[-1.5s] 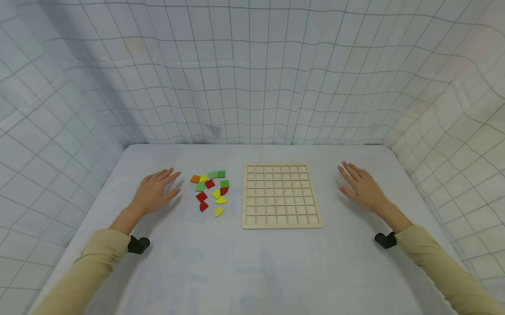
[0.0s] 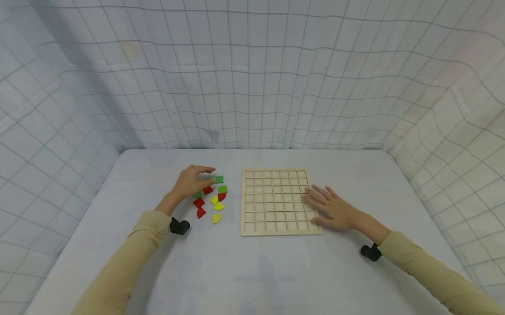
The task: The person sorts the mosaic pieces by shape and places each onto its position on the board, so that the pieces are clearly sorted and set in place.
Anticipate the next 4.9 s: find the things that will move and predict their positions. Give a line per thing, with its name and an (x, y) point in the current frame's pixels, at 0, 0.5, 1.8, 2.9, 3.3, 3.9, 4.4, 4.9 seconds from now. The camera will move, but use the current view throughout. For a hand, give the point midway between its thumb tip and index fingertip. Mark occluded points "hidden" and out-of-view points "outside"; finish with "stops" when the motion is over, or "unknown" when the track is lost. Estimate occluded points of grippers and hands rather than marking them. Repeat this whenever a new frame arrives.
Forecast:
dark green square tile: (219, 179) (219, 179) (219, 179) (223, 176) (233, 174) (249, 173) (263, 169) (277, 168)
left hand: (207, 176) (209, 176) (212, 179) (215, 177) (224, 175) (241, 173) (256, 170) (269, 169)

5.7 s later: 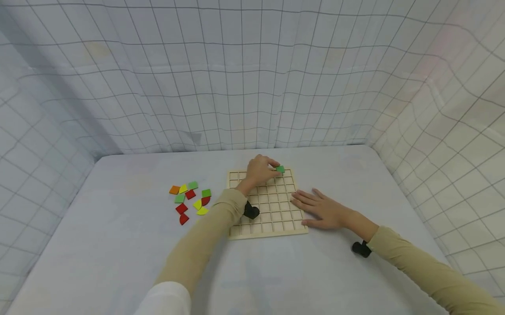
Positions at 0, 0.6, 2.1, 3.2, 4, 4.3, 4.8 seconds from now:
left hand: (272, 169) (277, 170) (279, 172) (259, 166) (236, 165) (228, 166) (213, 169)

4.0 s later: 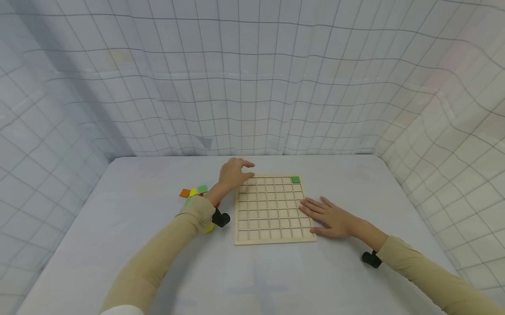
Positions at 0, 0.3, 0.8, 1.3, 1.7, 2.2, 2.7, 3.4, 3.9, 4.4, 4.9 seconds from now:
left hand: (246, 170) (239, 170) (223, 173) (210, 177) (200, 181) (195, 185) (194, 186) (197, 186) (197, 186) (197, 186) (201, 184)

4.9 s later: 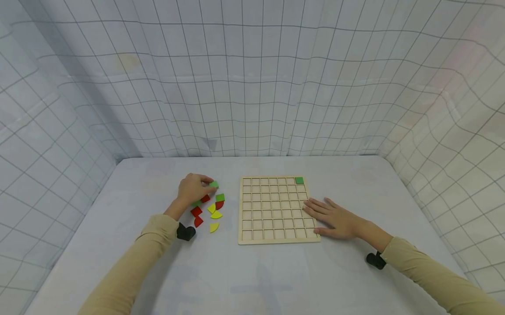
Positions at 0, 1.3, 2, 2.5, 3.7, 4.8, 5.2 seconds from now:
light green square tile: (214, 185) (237, 181) (254, 181) (265, 181) (284, 178) (289, 179) (291, 180)
left hand: (206, 185) (230, 182) (247, 181) (258, 181) (278, 178) (283, 179) (284, 179)

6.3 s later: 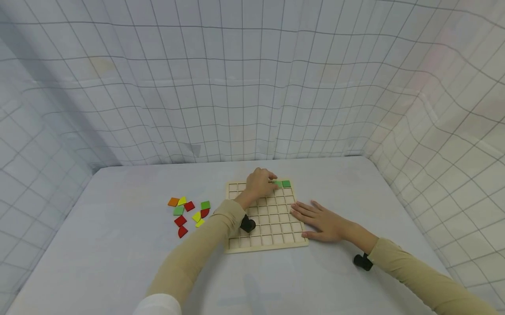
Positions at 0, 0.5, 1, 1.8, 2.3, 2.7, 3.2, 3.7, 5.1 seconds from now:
left hand: (270, 182) (265, 181) (253, 181) (220, 182) (197, 185) (184, 191) (170, 196) (161, 197) (165, 202)

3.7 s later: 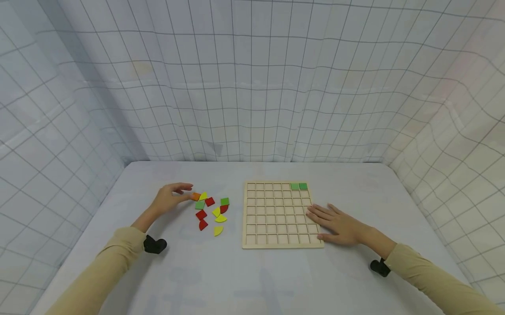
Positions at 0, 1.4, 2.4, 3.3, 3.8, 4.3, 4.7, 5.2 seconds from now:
orange square tile: (195, 196) (196, 197) (194, 197) (198, 191) (213, 188) (229, 186) (243, 186) (257, 186)
left hand: (185, 191) (188, 196) (187, 197) (190, 192) (205, 189) (222, 187) (236, 187) (250, 186)

